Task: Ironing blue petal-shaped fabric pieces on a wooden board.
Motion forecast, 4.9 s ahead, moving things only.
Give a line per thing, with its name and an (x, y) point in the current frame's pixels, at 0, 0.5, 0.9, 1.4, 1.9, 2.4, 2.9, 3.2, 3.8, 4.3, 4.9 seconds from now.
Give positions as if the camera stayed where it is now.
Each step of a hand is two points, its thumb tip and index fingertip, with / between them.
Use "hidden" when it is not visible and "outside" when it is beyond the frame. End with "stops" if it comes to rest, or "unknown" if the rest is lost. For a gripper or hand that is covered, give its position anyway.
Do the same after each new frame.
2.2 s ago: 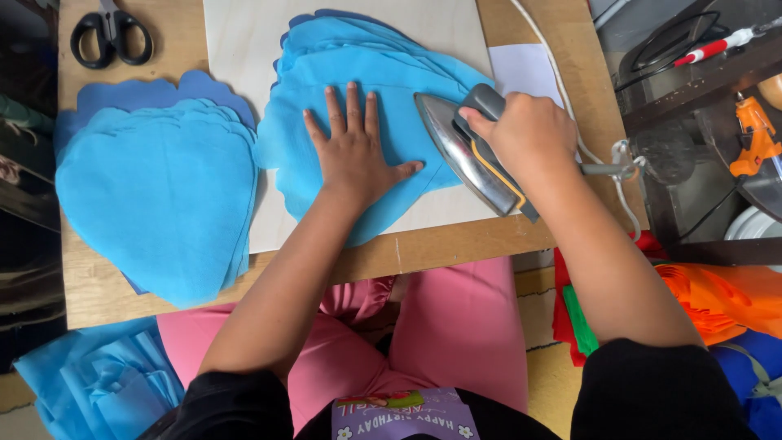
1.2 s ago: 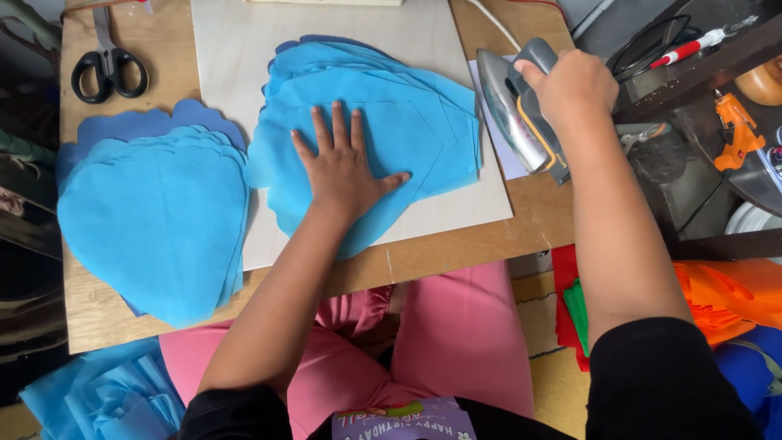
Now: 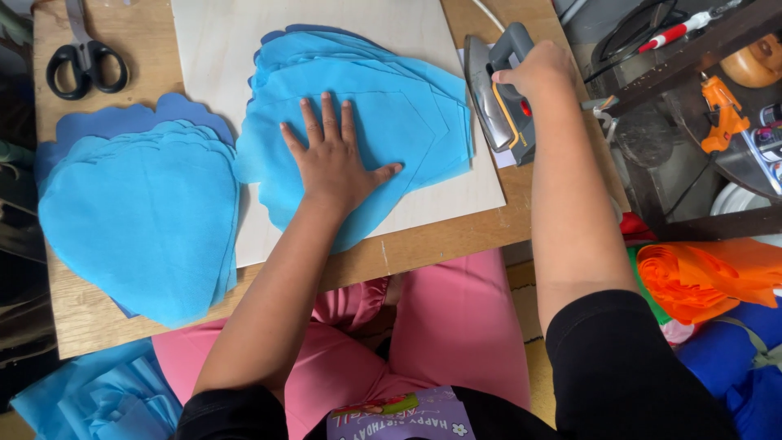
light blue fabric petal: (330, 161) (330, 161) (314, 162) (300, 182) (231, 256) (163, 311) (106, 222) (111, 219) (113, 218) (125, 220) (125, 220)
left hand: (399, 163)/(342, 102) (400, 165)/(343, 106) (381, 182)/(342, 116) (269, 175)/(330, 163) (161, 155)/(254, 155) (81, 243)/(145, 180) (93, 157)/(87, 116) (109, 149)/(97, 111) (85, 121)/(57, 110) (202, 121)/(179, 92) (265, 106)/(252, 93)
right hand: (495, 75)/(527, 69) (491, 58)/(535, 11) (387, 114)/(404, 93) (334, 240)/(347, 235) (302, 370)/(313, 362) (259, 392)/(255, 387) (124, 341)/(125, 337) (146, 351)/(138, 338) (172, 375)/(151, 344) (405, 120)/(420, 104) (421, 130)/(435, 122)

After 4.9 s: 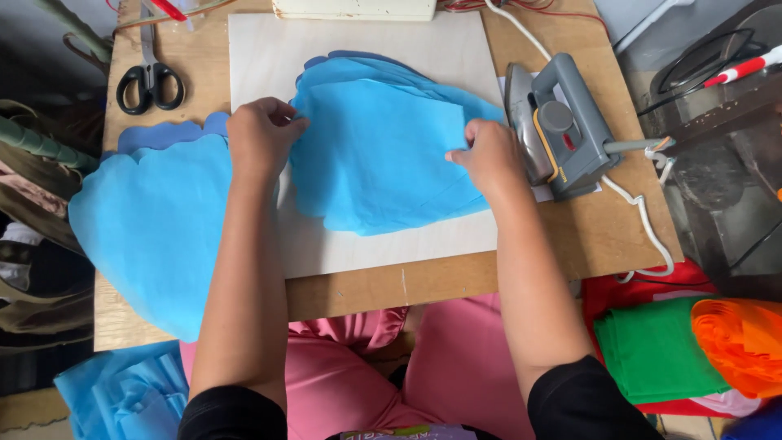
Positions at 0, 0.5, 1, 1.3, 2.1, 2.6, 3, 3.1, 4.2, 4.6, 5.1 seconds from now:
gray electric iron: (556, 127) (556, 127) (556, 127) (556, 127) (427, 164) (415, 144) (415, 147) (411, 154) (409, 189) (422, 198) (507, 138)
light blue fabric petal: (381, 147) (400, 140) (405, 156) (403, 158) (380, 164) (377, 163) (375, 164) (375, 167) (387, 148) (391, 148) (394, 151)
left hand: (301, 128)/(291, 116) (313, 108)/(306, 107) (331, 147)/(328, 102) (336, 145)/(340, 111) (325, 142)/(326, 112) (297, 125)/(310, 116) (302, 130)/(303, 114) (300, 132)/(305, 116) (364, 101)/(347, 86) (364, 96)/(366, 85) (364, 149)/(356, 131)
right hand: (451, 158)/(466, 151) (491, 153)/(484, 134) (485, 162)/(506, 124) (550, 88)/(584, 63) (405, 135)/(444, 115) (424, 146)/(427, 98) (401, 149)/(429, 107) (387, 138)/(430, 117) (385, 190)/(428, 168) (403, 205)/(438, 183) (484, 124)/(525, 111)

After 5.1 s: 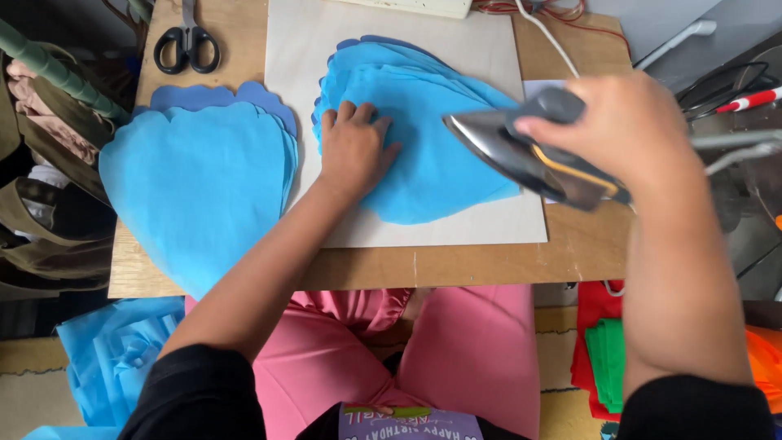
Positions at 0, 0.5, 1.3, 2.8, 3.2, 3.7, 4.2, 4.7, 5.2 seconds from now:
gray electric iron: (538, 149) (449, 109) (433, 99) (473, 154) (442, 150) (433, 149) (576, 129) (576, 142) (574, 144)
light blue fabric petal: (422, 149) (422, 149) (422, 149) (421, 173) (412, 176) (412, 176) (412, 176) (457, 172) (453, 162)
stack of blue fabric petals: (415, 130) (415, 130) (415, 130) (416, 160) (413, 159) (413, 159) (413, 159) (442, 163) (435, 154)
left hand: (390, 143)/(385, 125) (392, 149)/(384, 122) (389, 148)/(378, 131) (333, 185)/(315, 141) (361, 180)/(373, 152) (361, 187)/(370, 166) (354, 187)/(364, 172) (377, 136)/(344, 100) (376, 107)/(359, 105)
right hand: (516, 132)/(557, 125) (424, 85)/(464, 80) (411, 70)/(451, 62) (439, 128)/(482, 115) (420, 131)/(462, 125) (419, 126)/(466, 116) (576, 82)/(613, 92) (570, 105)/(605, 115) (562, 138)/(593, 127)

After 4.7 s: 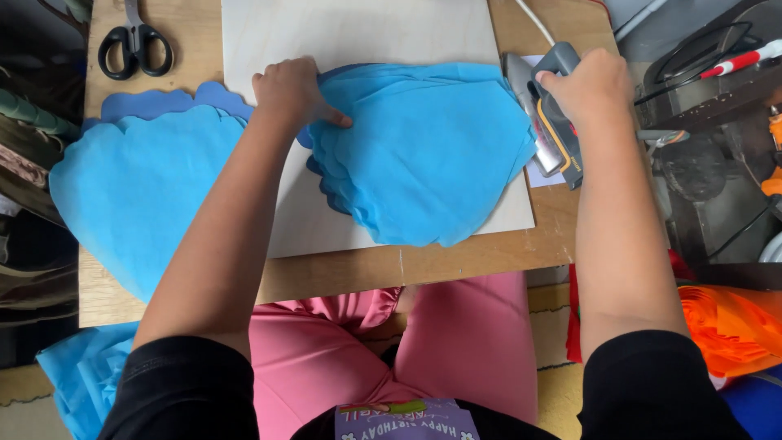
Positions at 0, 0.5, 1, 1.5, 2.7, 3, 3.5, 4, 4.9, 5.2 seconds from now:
gray electric iron: (550, 115) (549, 117) (545, 117) (559, 120) (559, 120) (559, 120) (585, 94) (390, 159) (431, 201) (482, 224)
light blue fabric petal: (428, 159) (421, 148) (424, 154) (408, 156) (389, 126) (400, 118) (374, 121) (361, 113) (379, 134) (374, 137)
stack of blue fabric petals: (418, 149) (409, 140) (400, 147) stops
left hand: (349, 127)/(311, 92) (344, 96)/(326, 96) (353, 118)/(349, 99) (317, 129)/(333, 96) (362, 84)/(361, 81) (344, 99)/(336, 69) (326, 112)/(314, 77) (332, 117)/(321, 87) (332, 118)/(318, 88) (332, 123)/(322, 99)
right hand: (544, 76)/(581, 84) (539, 111)/(570, 97) (533, 101)/(573, 97) (476, 85)/(498, 67) (319, 252)/(317, 229) (396, 191)/(398, 159) (588, 40)/(639, 40) (380, 150)/(419, 134) (417, 198)/(463, 181) (469, 226)/(504, 204)

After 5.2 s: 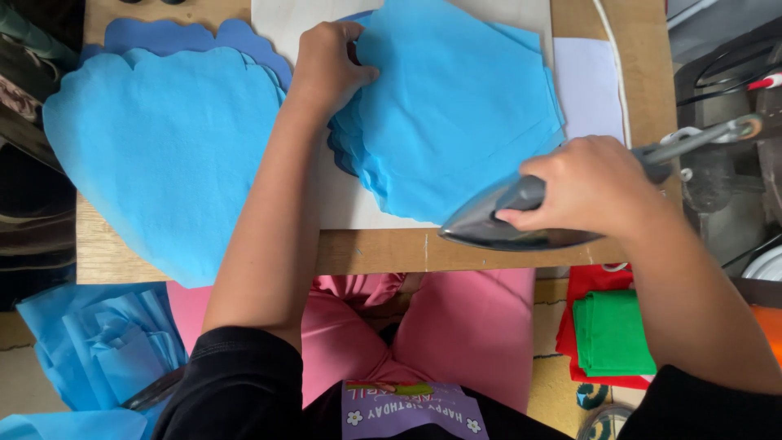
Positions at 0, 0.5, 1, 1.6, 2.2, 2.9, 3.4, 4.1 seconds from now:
gray electric iron: (535, 208) (509, 170) (611, 103) (604, 100) (593, 103) (592, 95) (592, 103) (623, 89)
light blue fabric petal: (450, 95) (449, 92) (461, 102) (455, 97) (436, 54) (441, 112) (448, 134) (458, 136)
left hand: (368, 78)/(360, 48) (374, 82)/(359, 30) (377, 82)/(371, 37) (376, 75)/(367, 31) outside (553, 81)/(523, 70) (389, 80)/(390, 58) (415, 142)/(382, 92)
right hand: (508, 208)/(549, 190) (476, 169)/(522, 154) (597, 53)/(643, 60) (606, 51)/(633, 66) (582, 82)/(623, 73) (603, 60)/(638, 61) (600, 48)/(632, 68) (622, 21)/(648, 60)

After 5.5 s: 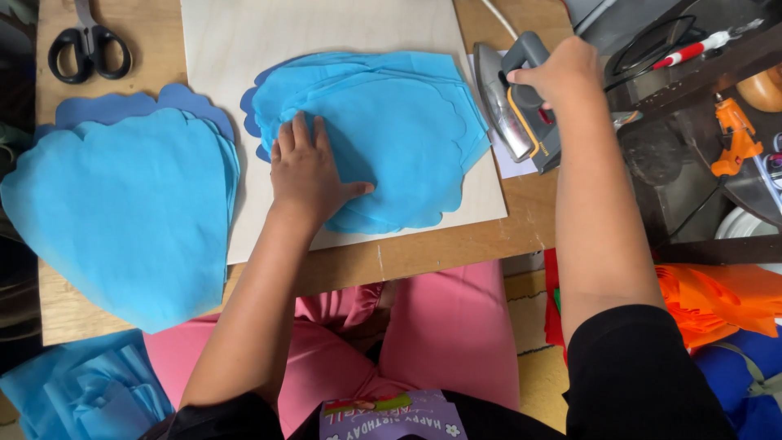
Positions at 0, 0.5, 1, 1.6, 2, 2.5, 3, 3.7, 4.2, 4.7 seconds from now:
gray electric iron: (520, 103) (532, 100) (508, 99) (524, 112) (420, 150) (384, 178) (468, 219) (435, 146) (565, 126) (517, 112)
light blue fabric petal: (385, 153) (385, 153) (380, 153) (359, 133) (344, 132) (344, 129) (354, 141) (349, 142) (345, 130) (413, 19)
left hand: (370, 186)/(312, 118) (360, 173)/(314, 121) (306, 135)/(285, 109) (277, 77)/(270, 69) (278, 112)/(251, 63) (277, 118)/(255, 67) (281, 124)/(261, 74) (279, 122)/(264, 74) (278, 84)/(252, 55) (414, 36)/(418, 0)
right hand: (514, 77)/(552, 72) (535, 73)/(564, 54) (522, 71)/(535, 61) (529, 86)/(547, 78) (411, 133)/(437, 120) (359, 176)/(404, 153) (453, 224)/(484, 200) (418, 123)/(464, 116) (556, 83)/(604, 94) (521, 79)/(549, 83)

